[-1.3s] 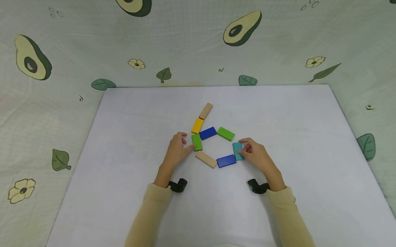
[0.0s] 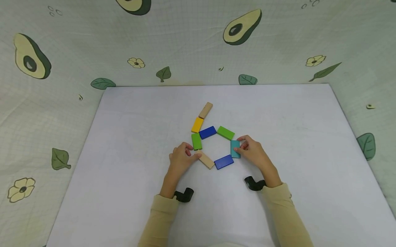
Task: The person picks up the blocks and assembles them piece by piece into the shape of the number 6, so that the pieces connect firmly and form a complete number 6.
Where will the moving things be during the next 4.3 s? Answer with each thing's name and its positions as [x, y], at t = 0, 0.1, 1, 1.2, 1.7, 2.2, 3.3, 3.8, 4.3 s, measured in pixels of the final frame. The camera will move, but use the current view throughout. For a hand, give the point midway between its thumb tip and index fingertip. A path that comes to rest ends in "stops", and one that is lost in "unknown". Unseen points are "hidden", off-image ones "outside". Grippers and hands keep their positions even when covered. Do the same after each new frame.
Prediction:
right hand: [239, 145] [239, 145] [240, 147] [239, 151] [229, 162] [229, 165] unknown

